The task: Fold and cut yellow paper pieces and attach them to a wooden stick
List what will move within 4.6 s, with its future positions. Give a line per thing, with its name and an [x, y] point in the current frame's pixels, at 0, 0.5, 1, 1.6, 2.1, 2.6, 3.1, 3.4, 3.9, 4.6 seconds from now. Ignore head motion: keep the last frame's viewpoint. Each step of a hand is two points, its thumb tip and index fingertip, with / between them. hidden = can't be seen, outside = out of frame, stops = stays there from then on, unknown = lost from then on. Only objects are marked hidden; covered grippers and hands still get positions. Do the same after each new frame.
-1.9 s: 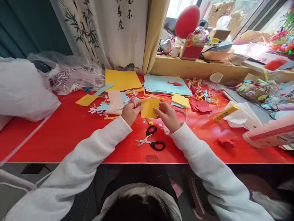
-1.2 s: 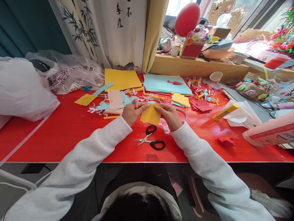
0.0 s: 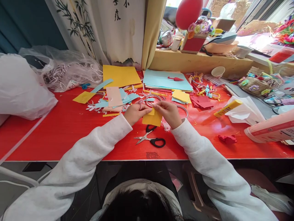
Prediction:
left hand: [153, 110]/[151, 111] [154, 112]/[152, 113] [152, 112]/[151, 113] [152, 113]/[150, 116] [151, 112]/[150, 115] [152, 112]/[149, 117] [152, 115]/[151, 116] [151, 109]/[149, 112] stops
right hand: [153, 105]/[155, 110] [152, 105]/[154, 111] [152, 107]/[153, 110] [152, 104]/[153, 112] [151, 108]/[151, 111] [151, 108]/[152, 110] [152, 106]/[154, 110] [161, 95]/[153, 104] [158, 99]/[149, 105] [159, 99]/[150, 106]

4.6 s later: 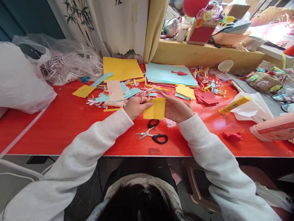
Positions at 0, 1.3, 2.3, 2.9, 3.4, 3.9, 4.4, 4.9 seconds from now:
small yellow paper square: [155, 109] [152, 115] [150, 115] [149, 114] [150, 112] [154, 109] [150, 107] [148, 107]
left hand: [155, 104]/[152, 106] [155, 103]/[153, 106] [154, 104]/[151, 107] [153, 102]/[150, 105] [151, 98]/[149, 102] [154, 98]/[156, 96] [150, 98]/[150, 97] [153, 102]/[152, 97]
right hand: [163, 94]/[152, 101] [150, 111]/[153, 114] [152, 109]/[154, 111] [151, 108]/[152, 110] [153, 105]/[153, 107] [154, 104]/[155, 106] [154, 104]/[155, 105] [155, 102]/[155, 101]

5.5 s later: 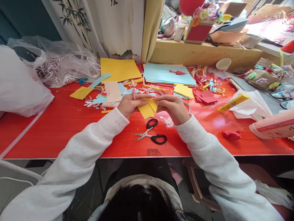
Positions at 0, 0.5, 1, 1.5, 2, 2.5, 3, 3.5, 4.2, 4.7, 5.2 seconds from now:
small yellow paper square: [148, 109] [148, 108] [147, 111] [148, 112] [149, 112] [149, 113] [151, 114] [154, 114] stops
left hand: [150, 102]/[152, 96] [152, 102]/[152, 97] [151, 102]/[151, 103] [150, 103]/[151, 102] [151, 103]/[149, 106] [152, 104]/[147, 110] [154, 105]/[148, 110] [154, 108]/[153, 110] [153, 111]/[147, 114] [153, 112]/[147, 114] [154, 111]/[150, 113]
right hand: [156, 102]/[154, 99] [155, 100]/[152, 100] [153, 101]/[152, 105] [152, 101]/[152, 105] [152, 103]/[152, 105] [152, 104]/[153, 106] stops

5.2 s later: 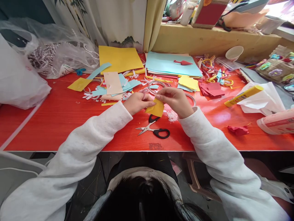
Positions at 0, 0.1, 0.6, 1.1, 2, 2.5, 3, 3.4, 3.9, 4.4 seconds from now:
small yellow paper square: [156, 108] [155, 108] [156, 107] [155, 104] [158, 105] [157, 108] [156, 109] [156, 110] [161, 111] [158, 113]
left hand: [157, 104]/[152, 106] [156, 104]/[150, 106] [155, 108]/[152, 107] [155, 100]/[153, 96] [155, 97]/[156, 95] [155, 96]/[155, 97] [153, 96]/[153, 96] [153, 99]/[153, 99] [155, 102]/[156, 100] [155, 102]/[151, 107]
right hand: [156, 97]/[157, 98] [156, 96]/[157, 98] [157, 94]/[159, 97] [155, 99]/[157, 96] [160, 89]/[153, 97] [154, 101]/[153, 108] [152, 104]/[151, 109] [152, 106]/[151, 112] [155, 107]/[156, 111] [151, 111]/[154, 115]

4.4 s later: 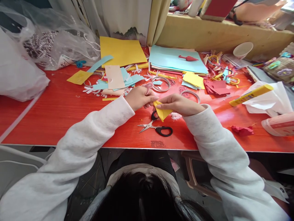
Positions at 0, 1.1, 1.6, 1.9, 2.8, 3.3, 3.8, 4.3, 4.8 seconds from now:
small yellow paper square: [162, 110] [158, 110] [158, 106] [159, 105] [158, 106] [159, 104] [157, 104] stops
left hand: [158, 99]/[155, 103] [160, 98]/[155, 102] [155, 94]/[158, 92] [156, 97]/[156, 99] [154, 96]/[152, 99] [157, 100]/[156, 100] [159, 100]/[155, 100] [159, 93]/[153, 99] [155, 91]/[152, 97]
right hand: [155, 108]/[157, 113] [152, 111]/[154, 112] [157, 97]/[153, 102] [156, 97]/[153, 102] [156, 100]/[155, 103] [157, 97]/[154, 102] unknown

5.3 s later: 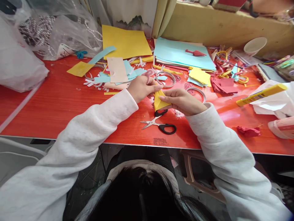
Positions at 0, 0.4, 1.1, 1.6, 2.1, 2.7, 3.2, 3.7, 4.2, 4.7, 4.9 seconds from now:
small yellow paper square: [160, 101] [159, 100] [161, 101] [165, 101] [167, 105] [162, 104] [159, 104] [154, 101] [166, 90] [164, 88] [164, 88]
left hand: [163, 86]/[157, 91] [160, 85]/[156, 89] [161, 79]/[156, 86] [162, 82]/[160, 84] [158, 78]/[157, 81] [160, 87]/[157, 93] [158, 89]/[155, 92] [156, 84]/[150, 88] [161, 103]/[165, 92] [163, 90]/[159, 91] [162, 90]/[160, 88]
right hand: [158, 98]/[158, 100] [165, 106]/[155, 97] [158, 99]/[160, 102] [162, 98]/[161, 101] [161, 99]/[161, 105] [156, 99]/[164, 106] [156, 98]/[163, 106] [156, 102]/[153, 99] [166, 88]/[163, 88] [163, 95]/[159, 85] [163, 94]/[161, 85]

